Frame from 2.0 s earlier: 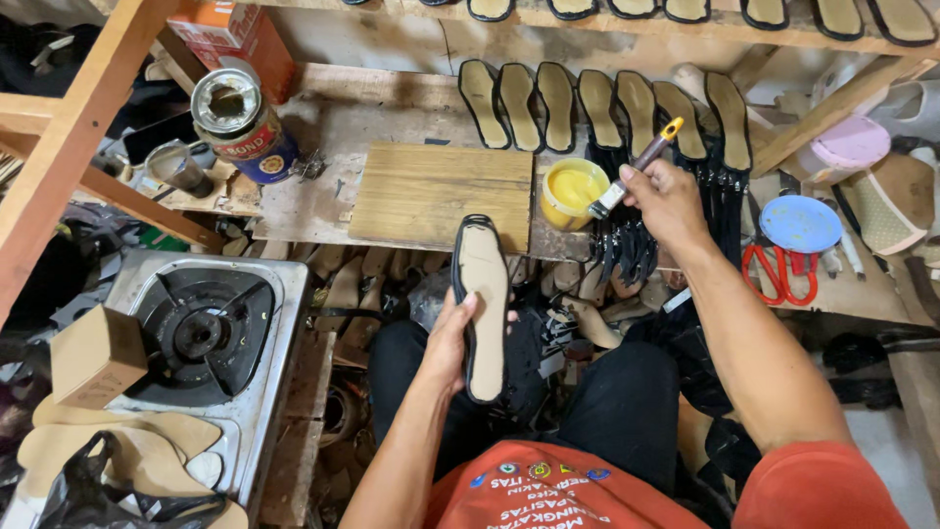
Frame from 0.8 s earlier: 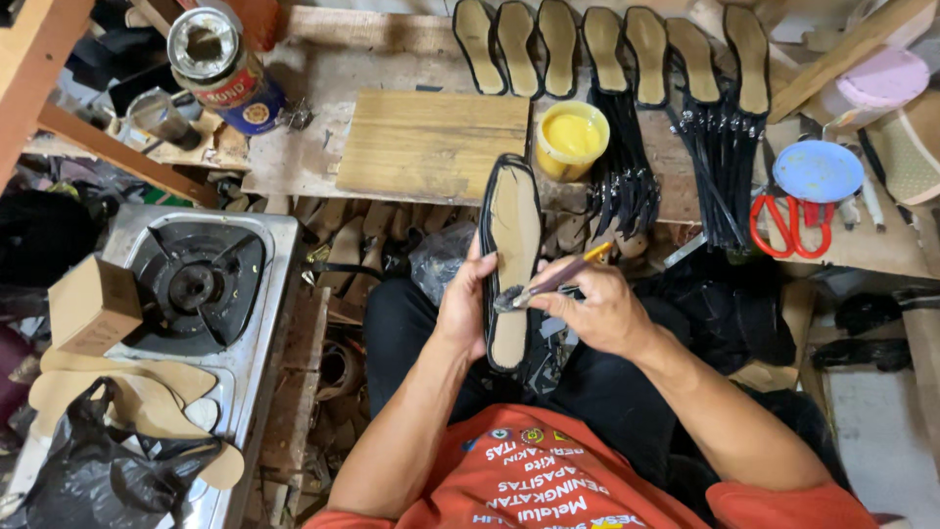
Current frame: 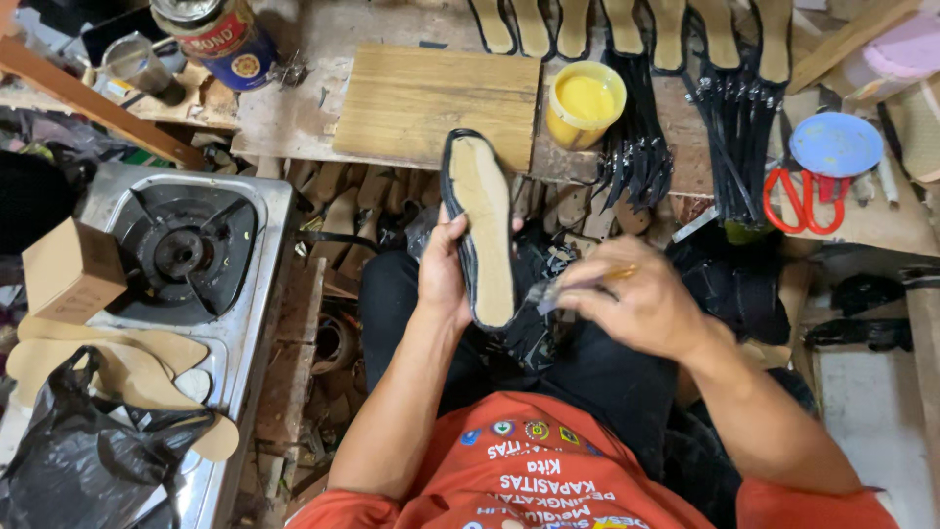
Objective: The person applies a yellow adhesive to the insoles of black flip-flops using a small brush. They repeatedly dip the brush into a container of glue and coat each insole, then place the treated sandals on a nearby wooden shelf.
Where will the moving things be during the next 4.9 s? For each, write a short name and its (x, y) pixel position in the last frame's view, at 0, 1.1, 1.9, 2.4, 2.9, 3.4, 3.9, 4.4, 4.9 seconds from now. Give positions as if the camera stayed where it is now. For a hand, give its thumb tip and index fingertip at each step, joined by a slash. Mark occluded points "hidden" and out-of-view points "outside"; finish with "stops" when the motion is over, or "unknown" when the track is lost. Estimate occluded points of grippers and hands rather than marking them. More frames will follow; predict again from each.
small brush with purple and yellow handle: (585, 287) (633, 100) (553, 292) (559, 301) (577, 329) (546, 320) (559, 289) (508, 261) (473, 43)
tan insole with black edge: (483, 231) (498, 260) (502, 258) (499, 251) (489, 242) (488, 237) (456, 227) (426, 212) (425, 23)
tan insole with black edge: hidden (474, 229) (472, 226) (465, 216) (452, 211) (449, 204) (405, 207) (378, 203) (417, 277)
left hand: (462, 218)/(477, 182) (478, 253)/(486, 203) (482, 247)/(487, 201) (478, 244)/(480, 191) (469, 235)/(464, 186) (469, 231)/(457, 180) (440, 234)/(424, 191) (399, 224)/(396, 191) (404, 265)/(420, 253)
right hand: (567, 308)/(573, 300) (611, 126)/(606, 123) (534, 310)/(534, 298) (542, 320)/(543, 305) (542, 344)/(544, 328) (519, 332)/(524, 311) (552, 310)/(555, 266) (500, 291)/(518, 228) (467, 78)/(484, 19)

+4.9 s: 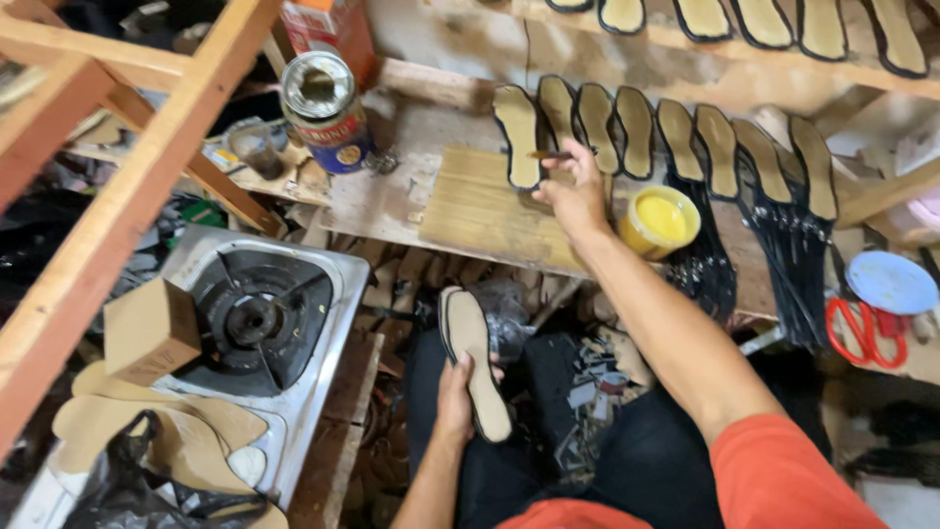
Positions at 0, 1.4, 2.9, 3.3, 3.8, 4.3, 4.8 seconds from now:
small brush with purple and yellow handle: (552, 156) (607, 369) (707, 311) (720, 202) (716, 183) (680, 267) (679, 301)
tan insole with black edge: (519, 138) (522, 113) stops
tan insole with black edge: (474, 364) (475, 352) (531, 389) (527, 385) (529, 385) (579, 367) (605, 373)
tan insole with black edge: (448, 335) (452, 321) (524, 350) (518, 344) (515, 342) (562, 325) (590, 334)
left hand: (465, 351)/(478, 339) (468, 347)/(477, 337) (524, 373)/(537, 370) (518, 372)/(530, 357) (511, 368)/(531, 356) (563, 355)/(579, 328) (592, 359)/(608, 329)
right hand: (543, 184)/(564, 137) (601, 372)/(604, 355) (688, 309)/(688, 292) (694, 218)/(707, 213) (695, 198)/(701, 195) (660, 286)/(661, 271) (653, 315)/(659, 303)

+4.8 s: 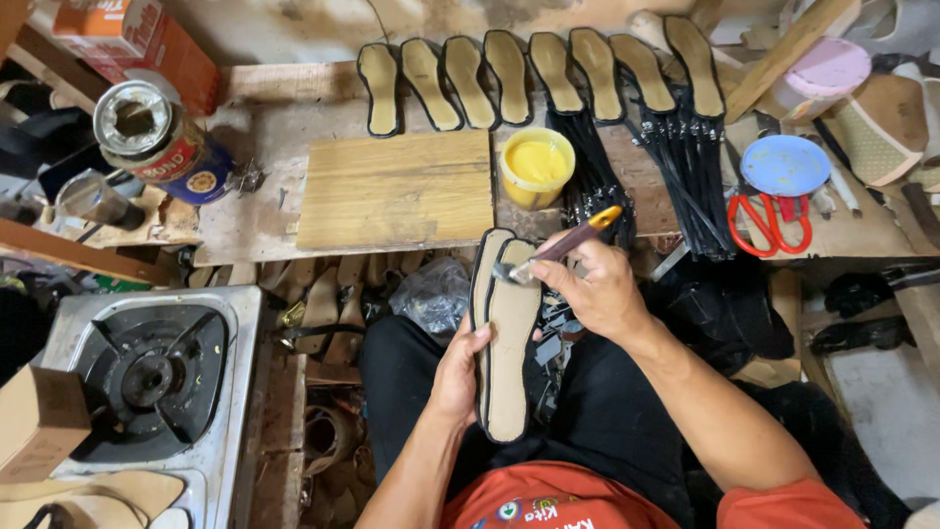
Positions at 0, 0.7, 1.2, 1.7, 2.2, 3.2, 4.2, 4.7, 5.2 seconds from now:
small brush with purple and yellow handle: (558, 247) (506, 361) (591, 157) (575, 115) (577, 182) (532, 369) (539, 294) (528, 332) (541, 358)
tan insole with black edge: (508, 338) (466, 310) (419, 296) (435, 331) (477, 328) (457, 297) (487, 320) (481, 285) (478, 288)
tan insole with black edge: (485, 303) (437, 277) (389, 293) (405, 308) (450, 304) (428, 275) (457, 294) (450, 256) (447, 263)
left hand: (488, 329)/(506, 292) (442, 296)/(475, 278) (394, 296)/(400, 261) (412, 325)/(421, 288) (453, 322)/(465, 285) (434, 289)/(451, 263) (464, 313)/(474, 267) (457, 278)/(465, 239) (458, 279)/(461, 239)
right hand: (536, 268)/(541, 253) (496, 383)/(498, 366) (562, 178)/(568, 172) (553, 136)/(565, 129) (563, 207)/(559, 197) (512, 388)/(512, 370) (522, 315)/(519, 302) (509, 353)/(510, 333) (516, 375)/(512, 356)

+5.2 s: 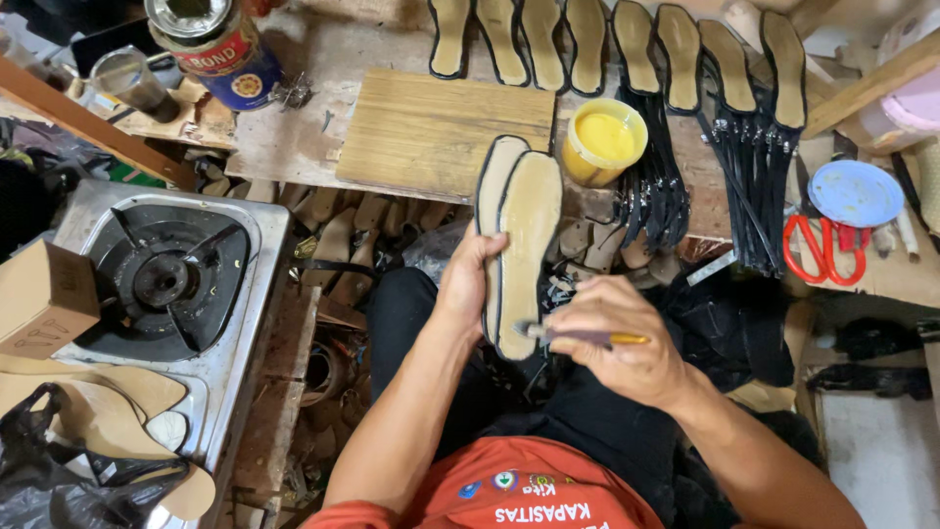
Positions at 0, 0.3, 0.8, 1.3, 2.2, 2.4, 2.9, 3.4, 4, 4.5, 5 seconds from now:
small brush with purple and yellow handle: (582, 336) (651, 254) (651, 259) (619, 285) (479, 75) (446, 37) (433, 23) (487, 53) (648, 97) (679, 114) (546, 49)
tan insole with black edge: (524, 254) (552, 295) (547, 313) (492, 244) (428, 45) (406, 24) (403, 16) stops
tan insole with black edge: (492, 223) (526, 253) (531, 270) (452, 214) (374, 135) (378, 138) (375, 137) (378, 138) (440, 219) (378, 171) (383, 129)
left hand: (502, 241)/(510, 201) (529, 289)/(540, 238) (534, 312)/(546, 259) (472, 244)/(466, 197) (367, 120)/(361, 112) (369, 122)/(363, 123) (366, 121)/(366, 121) (370, 124)/(360, 121) (442, 215)/(452, 195) (371, 165)/(380, 162) (375, 115)/(370, 113)
right hand: (551, 349)/(553, 329) (616, 251)/(625, 239) (610, 256)/(618, 240) (589, 286)/(596, 261) (469, 109)/(490, 46) (433, 69)/(455, 12) (438, 32)/(443, 1) (469, 75)/(470, 67) (626, 112)/(632, 111) (654, 136)/(660, 136) (530, 60)/(535, 72)

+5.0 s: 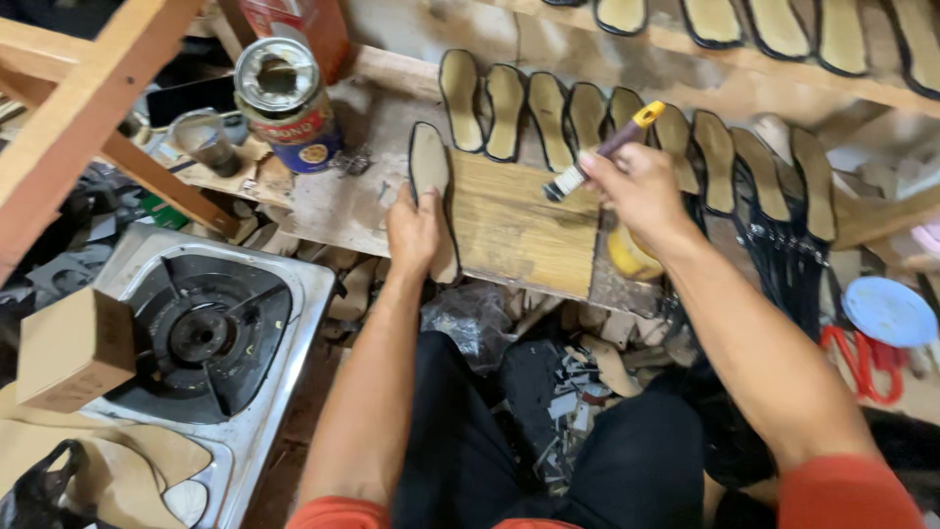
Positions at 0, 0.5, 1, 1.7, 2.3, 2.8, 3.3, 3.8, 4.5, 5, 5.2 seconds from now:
small brush with purple and yellow handle: (604, 151) (498, 85) (498, 108) (594, 251) (609, 356) (632, 388) (637, 361) (624, 399) (755, 319) (704, 210) (681, 209)
tan insole with black edge: (433, 201) (436, 204) (437, 204) (438, 205) (557, 270) (554, 290) (517, 282) (536, 293) (537, 345) (525, 374) (521, 380)
left hand: (429, 189)/(422, 185) (429, 190)/(426, 184) (430, 189)/(427, 179) (421, 194)/(440, 193) (543, 271)/(561, 259) (536, 287)/(552, 267) (500, 286)/(516, 264) (521, 296)/(534, 274) (528, 339)/(530, 288) (504, 341)/(533, 317) (505, 347)/(523, 307)
right hand: (588, 159)/(590, 169) (483, 93)/(496, 99) (486, 113)/(491, 125) (575, 258)/(581, 234) (566, 364)/(597, 330) (573, 373)/(608, 348) (622, 358)/(621, 342) (594, 385)/(601, 366) (722, 315)/(722, 298) (677, 221)/(694, 219) (661, 218)/(680, 222)

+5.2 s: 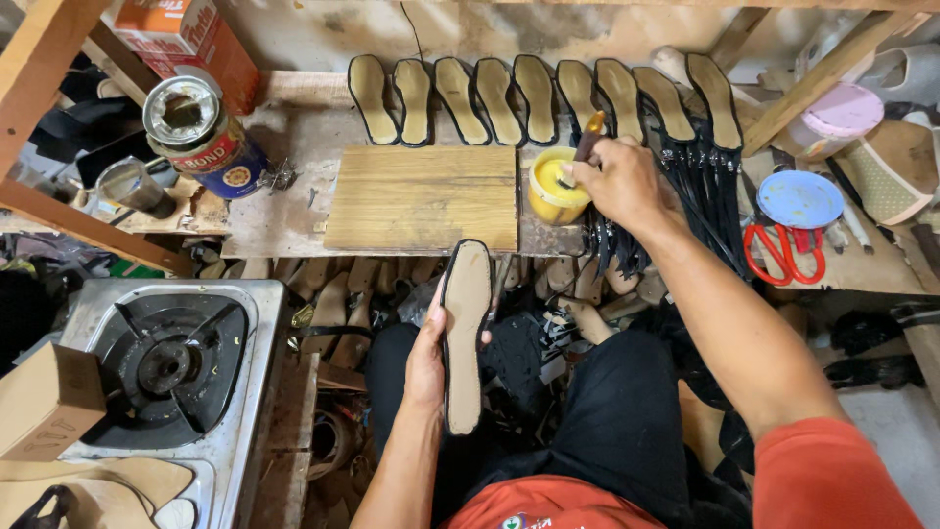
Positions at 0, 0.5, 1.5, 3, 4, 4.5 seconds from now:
small brush with purple and yellow handle: (583, 148) (621, 168) (544, 306) (621, 136) (568, 277) (553, 290)
tan insole with black edge: (464, 336) (484, 327) (507, 318) (468, 323) (499, 321) (501, 320)
left hand: (439, 307)/(456, 271) (462, 299)/(476, 254) (444, 280)/(500, 254) (437, 301)/(454, 258) (474, 298)/(494, 253) (479, 297)/(500, 251)
right hand: (566, 161)/(587, 161) (603, 174)/(605, 176) (523, 333)/(527, 317) (600, 154)/(606, 157) (549, 296)/(542, 292) (539, 311)/(532, 305)

